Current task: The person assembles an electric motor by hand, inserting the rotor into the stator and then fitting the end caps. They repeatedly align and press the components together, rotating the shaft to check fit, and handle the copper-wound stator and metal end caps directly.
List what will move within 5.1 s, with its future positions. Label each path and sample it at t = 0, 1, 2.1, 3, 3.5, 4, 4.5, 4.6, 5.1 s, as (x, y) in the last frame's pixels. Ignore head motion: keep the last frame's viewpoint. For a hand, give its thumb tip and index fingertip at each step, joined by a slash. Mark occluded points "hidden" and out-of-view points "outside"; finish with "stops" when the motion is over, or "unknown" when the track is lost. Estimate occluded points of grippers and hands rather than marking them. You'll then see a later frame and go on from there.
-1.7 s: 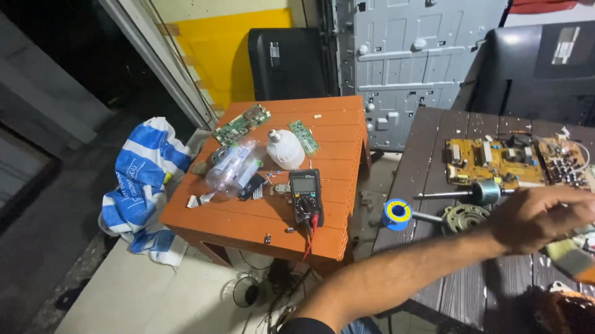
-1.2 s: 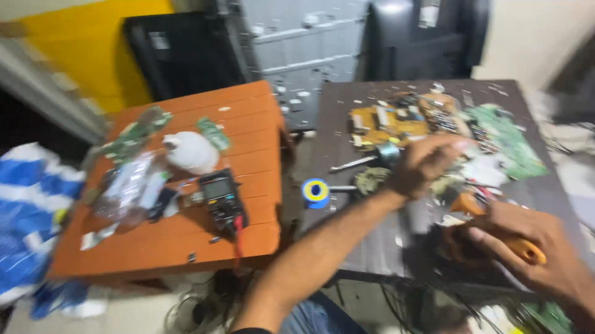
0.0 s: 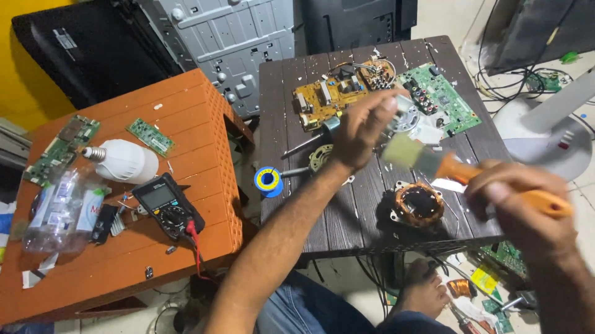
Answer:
silver motor end cap: (402, 113) (328, 86) (327, 87) (330, 71) (365, 101) (376, 105) (381, 106) stops
orange-handled paintbrush: (465, 173) (442, 126) hidden hidden (446, 130) stops
blue-grey rotor with steel shaft: (331, 127) hidden hidden hidden (436, 177) (430, 167) (435, 165) (438, 165) (444, 168)
left hand: (382, 112)/(404, 96) (291, 74)/(341, 50) (306, 74)/(331, 53) (293, 61)/(328, 46) (332, 85)/(369, 77) (347, 87)/(375, 80) (358, 88)/(382, 84) (365, 91)/(386, 81) (383, 105)/(391, 81)
right hand: (489, 195)/(475, 197) (392, 177)/(393, 156) (354, 126)/(339, 112) unknown

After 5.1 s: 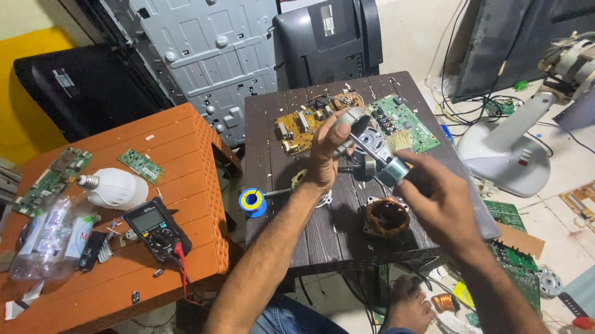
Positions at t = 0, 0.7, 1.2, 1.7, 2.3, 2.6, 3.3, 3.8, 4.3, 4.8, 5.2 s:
silver motor end cap: (349, 128) (372, 143) (339, 131) (352, 131) (364, 140) (359, 129) (319, 122) (326, 127) (348, 135) (358, 140) (357, 146)
blue-grey rotor with steel shaft: (392, 172) (382, 157) (352, 138) (368, 143) (375, 153) (369, 137) (329, 121) (336, 125) (357, 135) (367, 142) (383, 152)
copper-wound stator: (387, 217) (387, 217) (387, 217) (387, 217) (387, 217) (387, 217) (387, 217) (400, 200) (439, 154) (438, 151) (392, 149)
left hand: (347, 125)/(355, 106) (360, 153)/(382, 128) (323, 114)/(345, 112) (304, 120)/(359, 105) (306, 127)/(382, 113) (349, 114)/(379, 129) (296, 108)/(338, 109) (302, 111)/(350, 116) (328, 113)/(369, 130) (340, 121)/(367, 121) (343, 127)/(363, 121)
right hand: (400, 185)/(395, 152) (385, 171)/(387, 138) (383, 166)/(385, 152) (394, 159)/(389, 187) (394, 169)/(388, 179) (400, 154)/(399, 156) (383, 262)/(375, 196) (397, 227)/(395, 173) (474, 153)/(433, 136) (432, 182)/(456, 126) (378, 178)/(441, 118)

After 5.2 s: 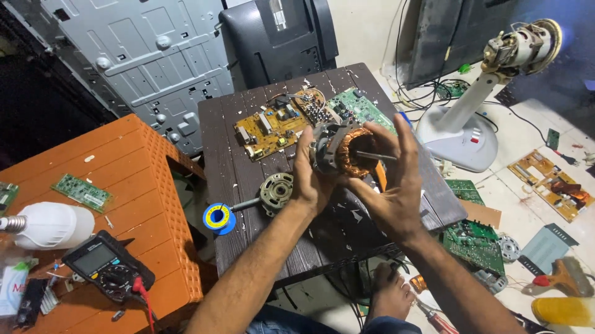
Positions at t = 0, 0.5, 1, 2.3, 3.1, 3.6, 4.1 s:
silver motor end cap: (322, 148) (319, 143) (320, 145) (311, 142) (327, 142) (330, 148) (335, 142)
blue-grey rotor with steel shaft: (349, 152) (331, 142) (330, 147) (319, 143) (348, 158) (352, 152) (356, 152)
copper-wound stator: (355, 151) (352, 149) (348, 152) (418, 159) (339, 159) stops
left hand: (304, 131)/(325, 121) (303, 128)/(331, 118) (301, 125)/(334, 129) (289, 126)/(333, 129) (313, 132)/(341, 133) (308, 133)/(331, 129) (329, 161)/(331, 132)
right hand: (345, 182)/(400, 116) (340, 178)/(374, 122) (339, 179)/(370, 125) (460, 134)/(417, 124) (383, 131)/(348, 116) (342, 184)/(366, 130) (340, 185)/(371, 131)

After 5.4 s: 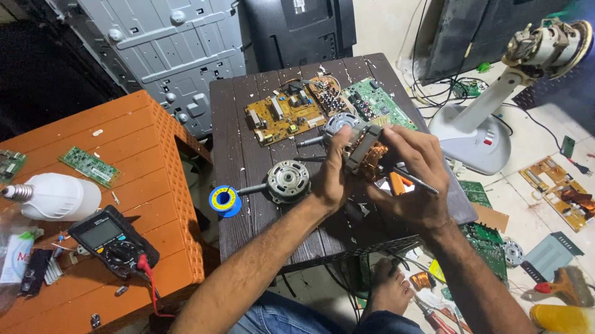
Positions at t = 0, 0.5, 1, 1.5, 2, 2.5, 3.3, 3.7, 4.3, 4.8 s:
silver motor end cap: (351, 142) (355, 140) (351, 142) (354, 146) (354, 144) (360, 148) (382, 178) (350, 163) (358, 184) (365, 208)
blue-grey rotor with steel shaft: (370, 158) (375, 156) (372, 156) (368, 159) (369, 157) (375, 165) (395, 189) (369, 188) (358, 222) (363, 247)
copper-wound stator: (368, 153) (373, 151) (368, 154) (365, 156) (366, 154) (373, 162) (400, 191) (368, 179) (358, 219) (363, 242)
left hand: (360, 147)/(371, 129) (351, 124)/(377, 130) (343, 119)/(366, 125) (348, 123)/(359, 128) (355, 130)/(364, 120) (358, 139)/(379, 135) (400, 231)/(407, 164) (370, 210)/(383, 159) (326, 213)/(388, 189) (329, 234)/(397, 237)
right hand: (362, 179)/(386, 129) (369, 180)/(393, 128) (365, 176)/(389, 131) (362, 177)/(377, 137) (366, 176)/(384, 134) (366, 182)/(386, 141) (391, 210)/(407, 194) (423, 196)/(448, 158) (411, 263)/(440, 202) (414, 232)/(404, 197)

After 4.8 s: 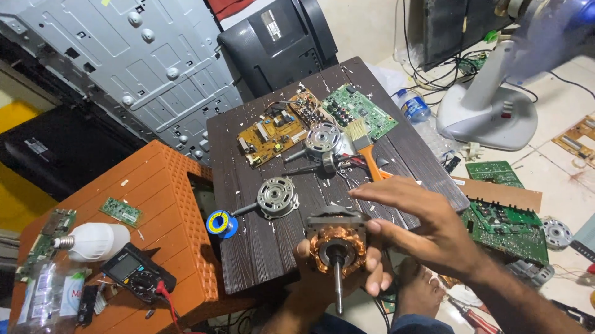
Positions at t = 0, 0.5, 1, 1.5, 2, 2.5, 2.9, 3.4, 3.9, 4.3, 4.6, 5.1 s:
silver motor end cap: (335, 215) (347, 221) (345, 228) (291, 255) (272, 249) (266, 217) (261, 192) (254, 161) (255, 158) (242, 155) (245, 144) (260, 144)
blue-grey rotor with steel shaft: (337, 250) (347, 257) (345, 264) (293, 287) (274, 280) (259, 251) (264, 256) (254, 141) (256, 141) (237, 139) (254, 137) (262, 148)
copper-wound stator: (337, 246) (348, 251) (345, 258) (292, 283) (274, 277) (260, 250) (265, 254) (254, 142) (256, 142) (238, 141) (251, 139) (268, 143)
silver motor end cap with side rod: (276, 196) (276, 196) (276, 196) (276, 196) (297, 205) (303, 206) stops
left hand: (305, 243)/(366, 237) (316, 243)/(379, 245) (311, 251)/(377, 250) (265, 283)/(318, 256) (248, 278)/(298, 246) (237, 254)/(280, 223) (242, 256)/(285, 226) (227, 145)/(264, 129) (230, 145)/(265, 131) (213, 147)/(246, 132) (230, 146)/(262, 126) (269, 158)/(272, 133)
right hand: (373, 231)/(358, 201) (382, 236)/(368, 219) (375, 241)/(364, 227) (280, 218)/(272, 172) (299, 224)/(295, 186) (410, 157)/(410, 136) (422, 158)/(424, 144) (414, 161)/(417, 154) (415, 164)/(419, 156) stops

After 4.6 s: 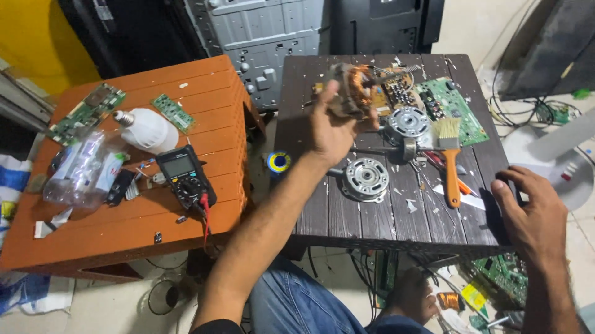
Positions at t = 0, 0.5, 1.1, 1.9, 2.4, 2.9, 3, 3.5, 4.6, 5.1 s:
silver motor end cap: (340, 93) (357, 100) (368, 106) (408, 149) (394, 126) (371, 112) (385, 127) (443, 208) (443, 208) hidden
blue-grey rotor with steel shaft: (360, 88) (366, 103) (380, 111) (425, 164) (430, 171) (469, 167) (480, 169) (503, 169) (492, 172) (435, 203)
copper-wound stator: (356, 89) (375, 100) (387, 108) (432, 168) (436, 175) (473, 174) (483, 174) (504, 174) (493, 177) (440, 207)
silver motor end cap with side rod: (365, 178) (365, 178) (365, 178) (365, 178) (365, 178) (365, 178) (365, 178) (365, 178) (362, 124) (381, 139)
left hand: (335, 86)/(369, 80) (375, 116)/(379, 93) (384, 120)/(386, 97) (424, 178)/(424, 125) (396, 141)/(409, 106) (345, 85)/(399, 108) (379, 119)/(410, 114) (417, 179)/(412, 144) (343, 95)/(378, 108) (373, 113)/(400, 126)
right hand: (497, 187)/(503, 178) (491, 187)/(499, 177) (494, 187)/(505, 173) (431, 187)/(428, 202) (443, 191)/(440, 211) (479, 201)/(468, 210) (487, 196)/(481, 210) (503, 193)/(488, 195) (495, 200)/(488, 210) (459, 231)/(439, 237)

